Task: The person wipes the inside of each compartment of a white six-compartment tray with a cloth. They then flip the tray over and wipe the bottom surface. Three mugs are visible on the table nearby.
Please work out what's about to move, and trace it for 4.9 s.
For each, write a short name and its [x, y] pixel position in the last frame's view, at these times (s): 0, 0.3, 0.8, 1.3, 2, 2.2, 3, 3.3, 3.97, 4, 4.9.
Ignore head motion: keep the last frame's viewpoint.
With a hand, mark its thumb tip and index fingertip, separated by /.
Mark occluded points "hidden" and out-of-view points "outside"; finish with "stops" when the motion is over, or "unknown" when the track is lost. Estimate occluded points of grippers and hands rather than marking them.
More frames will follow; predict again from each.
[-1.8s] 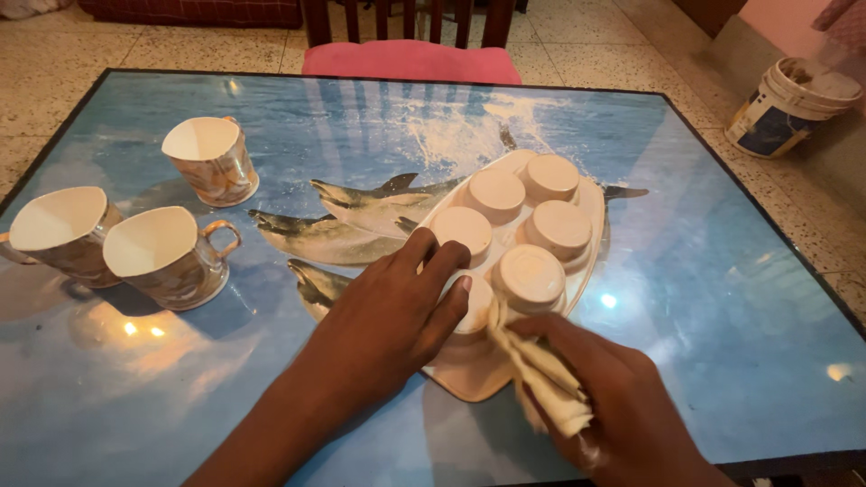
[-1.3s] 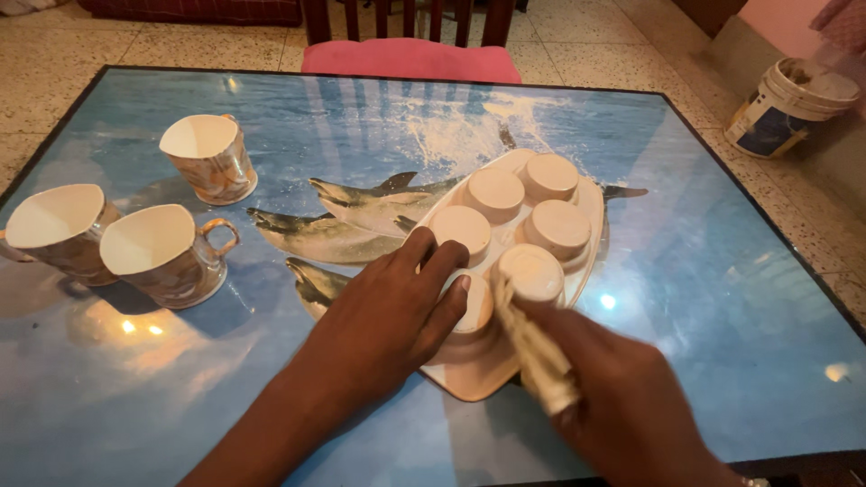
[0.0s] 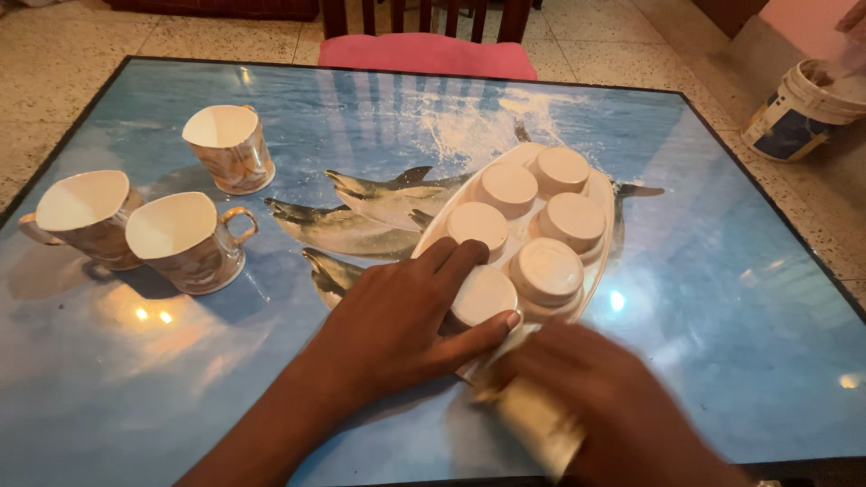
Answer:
white six-compartment tray: [524, 252] [524, 253] [526, 257] [524, 260] [506, 251] [505, 248] [502, 250] [503, 250] [504, 249] stops
pale yellow cloth: [532, 417] [491, 431] [487, 423] [535, 407] [578, 345] [547, 396] [560, 376] [576, 357] [517, 434] [519, 433] [528, 431]
left hand: [507, 324]/[478, 264] [507, 328]/[478, 264] [505, 317]/[478, 267] [504, 319]/[474, 273] [503, 354]/[477, 288] [499, 348]/[477, 283] [497, 345]/[471, 282] [499, 347]/[474, 278] [499, 343]/[475, 280] [498, 343]/[474, 281] [503, 342]/[480, 268]
right hand: [527, 420]/[499, 383] [500, 440]/[473, 392] [505, 438]/[482, 384] [529, 414]/[514, 368] [573, 370]/[558, 303] [557, 404]/[527, 355] [549, 383]/[545, 345] [563, 372]/[545, 315] [532, 433]/[513, 380] [527, 443]/[510, 392] [537, 436]/[528, 387]

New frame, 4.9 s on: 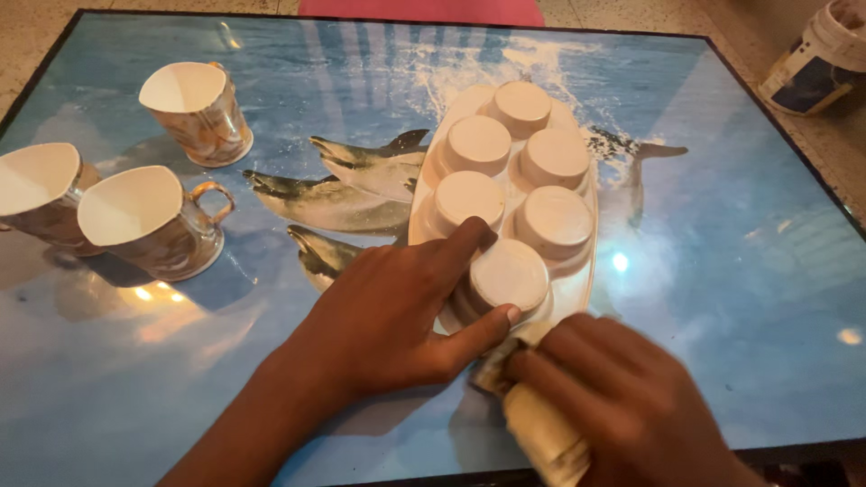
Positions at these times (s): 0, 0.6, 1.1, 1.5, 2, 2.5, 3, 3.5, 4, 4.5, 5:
pale yellow cloth: [536, 413] [581, 357] [585, 342] [574, 369] [574, 377] [591, 339] [587, 336] [570, 369] [569, 363] [576, 366] [569, 383]
left hand: [509, 320]/[481, 240] [508, 325]/[480, 247] [504, 325]/[479, 246] [507, 326]/[482, 248] [506, 322]/[481, 244] [500, 303]/[480, 245] [501, 298]/[481, 240] [504, 297]/[488, 244] [496, 289]/[482, 248] stops
right hand: [545, 416]/[536, 367] [566, 369]/[553, 322] [582, 359]/[567, 307] [551, 373]/[542, 327] [545, 376]/[539, 334] [584, 345]/[568, 305] [569, 348]/[566, 299] [551, 368]/[544, 332] [549, 363]/[549, 324] [551, 369]/[549, 333] [546, 389]/[529, 343]

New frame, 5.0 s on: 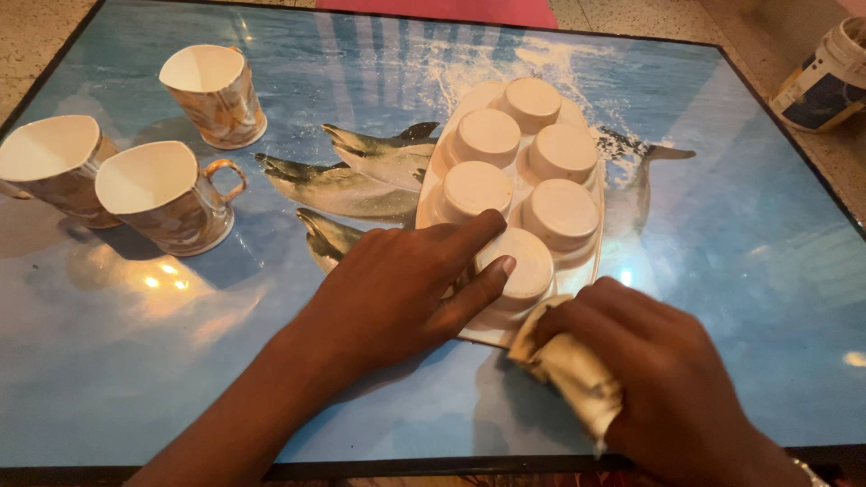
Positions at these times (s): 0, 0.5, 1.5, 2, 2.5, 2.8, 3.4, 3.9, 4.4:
pale yellow cloth: [571, 371] [572, 363] [581, 341] [559, 375] [567, 372] [563, 382] [591, 341] [575, 354] [543, 398]
right hand: [548, 376]/[533, 330] [539, 367]/[550, 332] [575, 349]/[567, 313] [548, 378]/[542, 335] [540, 377]/[543, 330] [559, 386]/[550, 349] [570, 346]/[563, 305] [563, 363]/[554, 320] [545, 405]/[528, 362]

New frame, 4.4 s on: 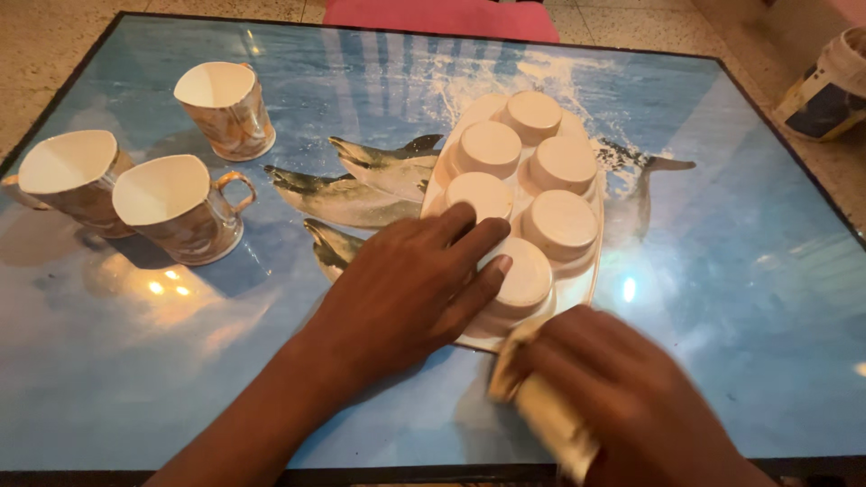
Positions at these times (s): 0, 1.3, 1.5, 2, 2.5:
white six-compartment tray: [517, 212] [512, 217] [514, 217] [484, 211] [476, 214]
pale yellow cloth: [541, 406] [556, 379] [551, 397] [600, 319] [612, 309]
left hand: [500, 276]/[497, 239] [475, 258]/[492, 180] [486, 259]/[480, 187] [500, 258]/[452, 195] [485, 266]/[435, 208]
right hand: [543, 413]/[526, 370] [581, 376]/[539, 325] [566, 412]/[535, 370] [597, 321]/[587, 289] [619, 334]/[604, 282]

